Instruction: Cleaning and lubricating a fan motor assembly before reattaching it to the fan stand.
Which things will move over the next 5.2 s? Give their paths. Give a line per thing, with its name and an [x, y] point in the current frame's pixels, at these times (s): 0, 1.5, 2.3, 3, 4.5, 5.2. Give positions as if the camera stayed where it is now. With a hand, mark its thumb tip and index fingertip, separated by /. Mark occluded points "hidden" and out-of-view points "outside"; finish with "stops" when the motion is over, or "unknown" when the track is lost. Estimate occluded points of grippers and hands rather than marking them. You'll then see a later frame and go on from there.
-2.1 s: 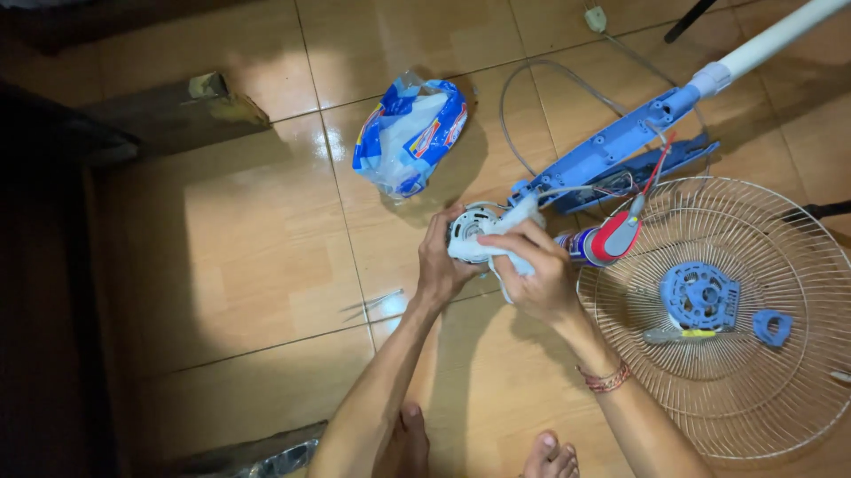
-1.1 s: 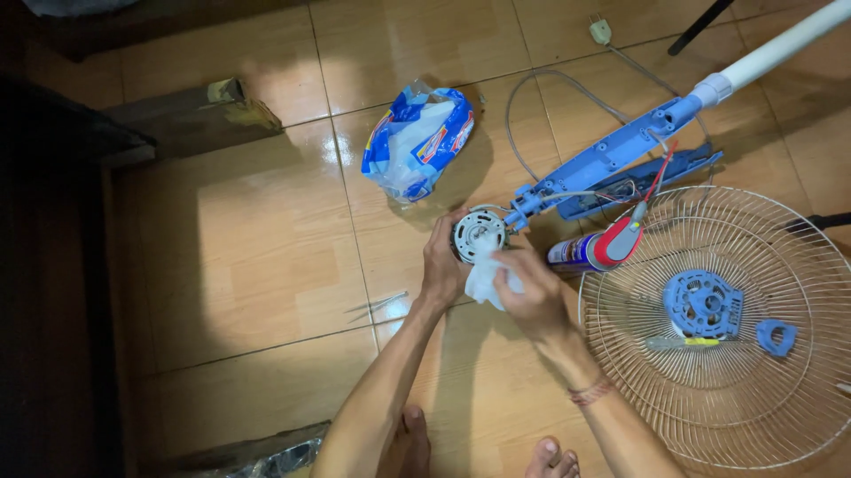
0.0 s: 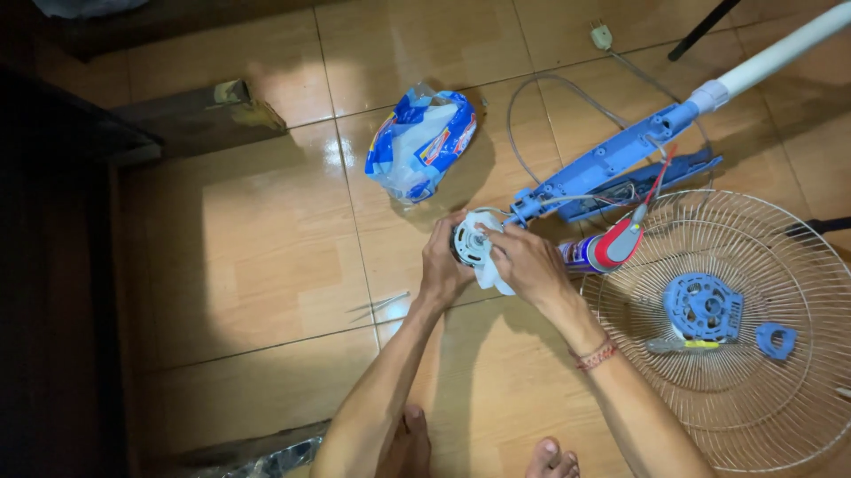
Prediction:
white cleaning tissue: [488, 260] [463, 238] [468, 247] [496, 244] [493, 277] [528, 266]
right hand: [493, 249]/[479, 240] [473, 258]/[467, 225] [474, 270]/[459, 237] [496, 265]/[482, 234] [492, 286]/[472, 260] [538, 267]/[523, 248]

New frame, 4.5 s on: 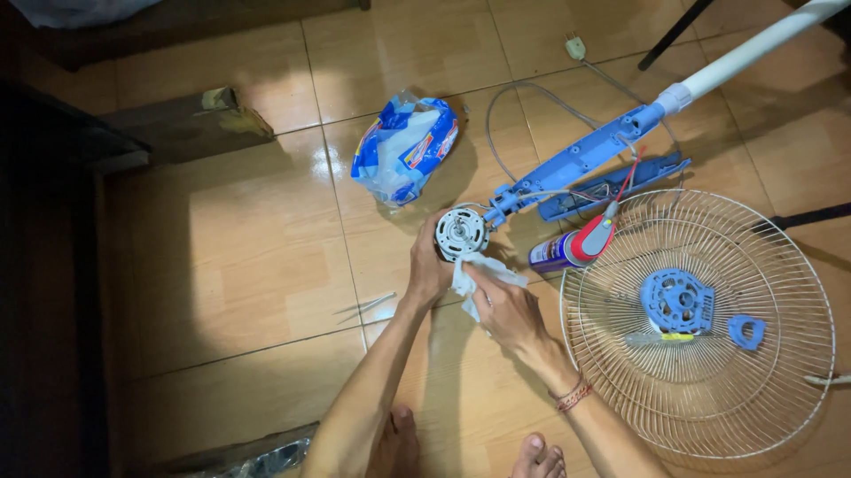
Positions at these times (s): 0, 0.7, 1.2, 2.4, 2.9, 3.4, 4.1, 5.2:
metal fan motor on blue and white stand: [461, 234] [460, 237] [462, 237] [458, 241] [458, 244] [460, 251] [459, 238] [460, 234]
white cleaning tissue: [479, 278] [513, 267] [486, 272] [488, 194] [442, 197] [437, 202] [457, 201] [507, 223]
left hand: [472, 254]/[452, 209] [475, 268]/[445, 212] [469, 256]/[446, 213] [473, 261]/[433, 218] [472, 260]/[428, 210] [475, 259]/[423, 203] [471, 260]/[428, 205] [477, 258]/[448, 217]
right hand: [478, 286]/[458, 262] [522, 267]/[507, 250] [480, 283]/[462, 274] [475, 214]/[458, 222] [461, 219]/[449, 226] [450, 234]/[438, 243] [475, 210]/[467, 205] [496, 227]/[497, 205]

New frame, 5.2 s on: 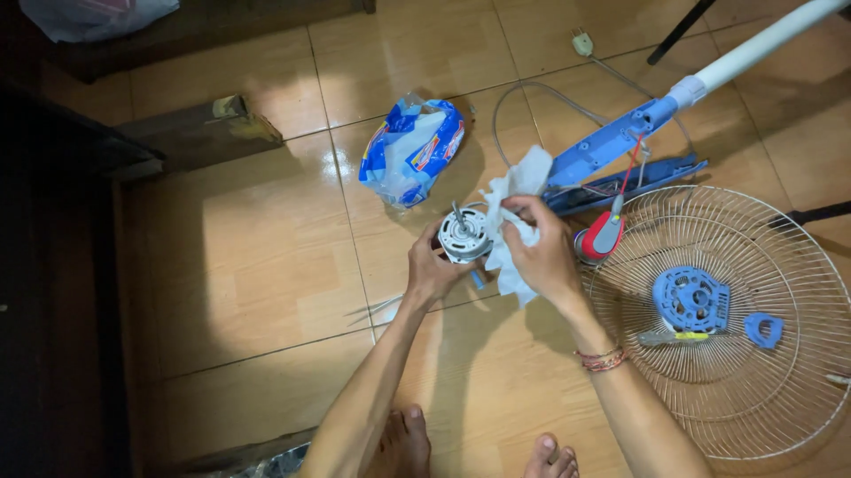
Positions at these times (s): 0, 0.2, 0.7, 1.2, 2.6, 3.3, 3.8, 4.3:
metal fan motor on blue and white stand: [465, 235] [468, 221] [473, 210] [472, 212] [462, 213] [461, 218] [461, 235] [458, 230]
white cleaning tissue: [512, 223] [514, 225] [515, 286] [517, 297] [513, 265] [517, 260] [526, 264] [523, 279]
left hand: [482, 260]/[454, 218] [486, 246]/[459, 209] [485, 214]/[462, 203] [481, 210]/[448, 195] [454, 198]/[454, 199] [466, 210]/[455, 199] [470, 229]/[457, 215] [468, 222]/[458, 209]
right hand: [501, 228]/[502, 206] [507, 231]/[503, 222] [514, 272]/[516, 266] [526, 280]/[529, 265] [499, 286]/[509, 272] [508, 271]/[488, 264] [514, 271]/[491, 283] [495, 275]/[474, 269]

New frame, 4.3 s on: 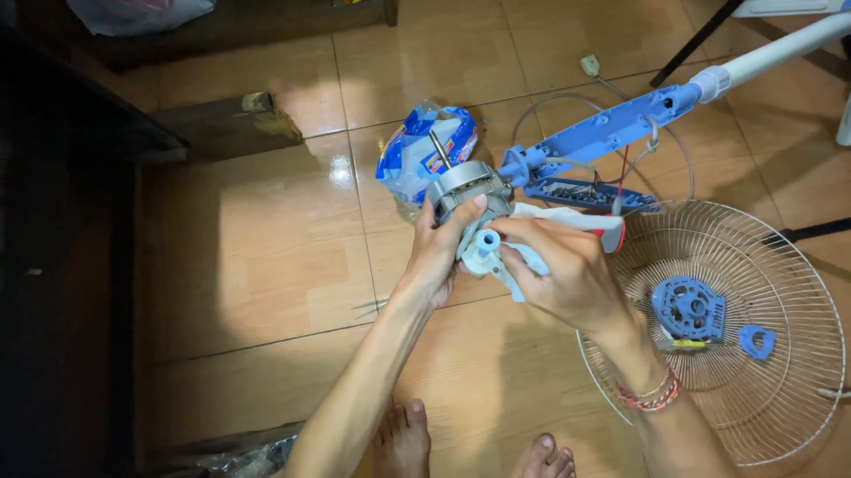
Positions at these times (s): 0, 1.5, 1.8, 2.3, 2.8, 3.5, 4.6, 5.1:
metal fan motor on blue and white stand: [472, 203] [479, 208] [480, 208] [484, 215] [491, 221] [496, 223] [499, 223] [491, 222]
white cleaning tissue: [535, 240] [546, 248] [545, 242] [546, 251] [554, 239] [538, 266] [538, 282] [522, 287]
left hand: [483, 192]/[472, 186] [490, 187]/[481, 197] [479, 192]/[487, 196] [470, 187]/[494, 202] [470, 173]/[498, 216] [465, 183]/[504, 224] [469, 182]/[510, 222] [459, 186]/[497, 218]
right hand: [508, 238]/[489, 229] [534, 240]/[531, 247] [534, 247]/[539, 223] [546, 266]/[540, 248] [556, 230]/[552, 239] [517, 258]/[524, 270] [518, 260]/[528, 257] [496, 264]/[507, 264]

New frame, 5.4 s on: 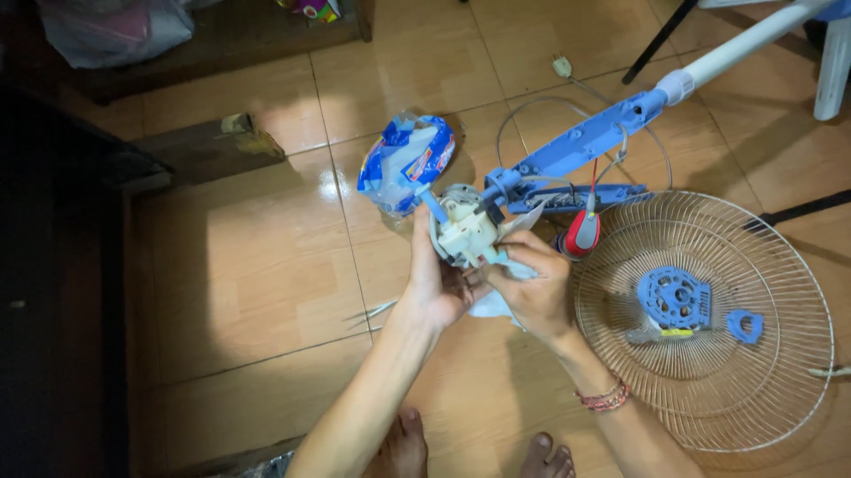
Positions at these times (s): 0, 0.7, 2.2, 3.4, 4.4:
metal fan motor on blue and white stand: [465, 226] [470, 227] [464, 226] [472, 226] [484, 219]
white cleaning tissue: [505, 279] [507, 288] [504, 275] [540, 235] [551, 240]
left hand: [426, 204]/[472, 232] [432, 197]/[485, 228] [423, 186]/[481, 231] [479, 212]/[462, 205] [522, 247]/[473, 186]
right hand: [482, 262]/[487, 262] [480, 264]/[488, 262] [490, 248]/[496, 242] [538, 211]/[539, 200] [542, 209]/[552, 185]

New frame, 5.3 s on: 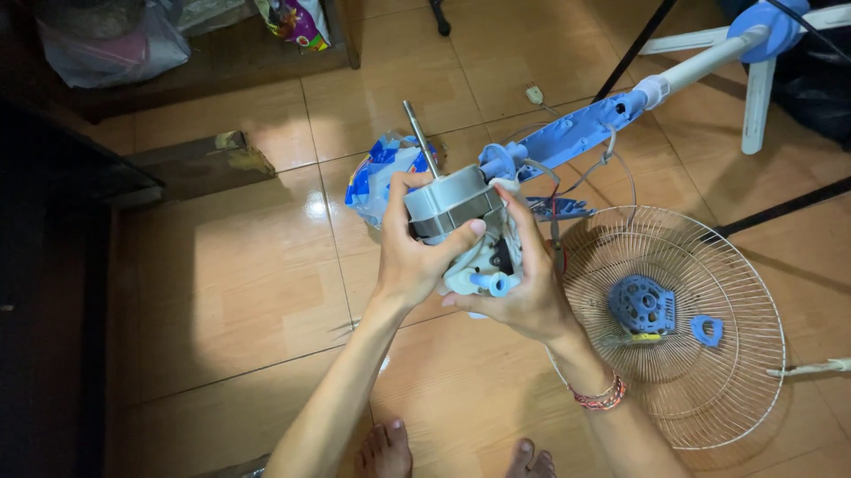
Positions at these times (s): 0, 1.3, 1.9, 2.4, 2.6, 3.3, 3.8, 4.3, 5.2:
metal fan motor on blue and white stand: [460, 216] [473, 240] [460, 217] [455, 194] [469, 164] [477, 142] [471, 159] [470, 175] [447, 246]
white cleaning tissue: [507, 219] [545, 206] [534, 255] [557, 208] [551, 215] [530, 240] [515, 256] [517, 266] [540, 309]
WD-40 spray can with red cap: [544, 263] [544, 263] [544, 263] [544, 263] [544, 263] [544, 263] [544, 263] [544, 263] [496, 317]
left hand: [488, 225]/[441, 182] [506, 278]/[459, 203] [498, 228]/[446, 183] [500, 202]/[445, 161] [519, 164]/[458, 134] [497, 132]/[470, 104] [476, 159]/[455, 138] [488, 149]/[448, 169] [445, 239]/[435, 229]
right hand: [434, 301]/[493, 188] [526, 196]/[530, 178] [517, 218]/[515, 182] [528, 194]/[566, 112] [509, 195]/[536, 82] [501, 165]/[519, 98] [491, 180]/[526, 105] [522, 234]/[555, 181] [515, 343]/[484, 342]

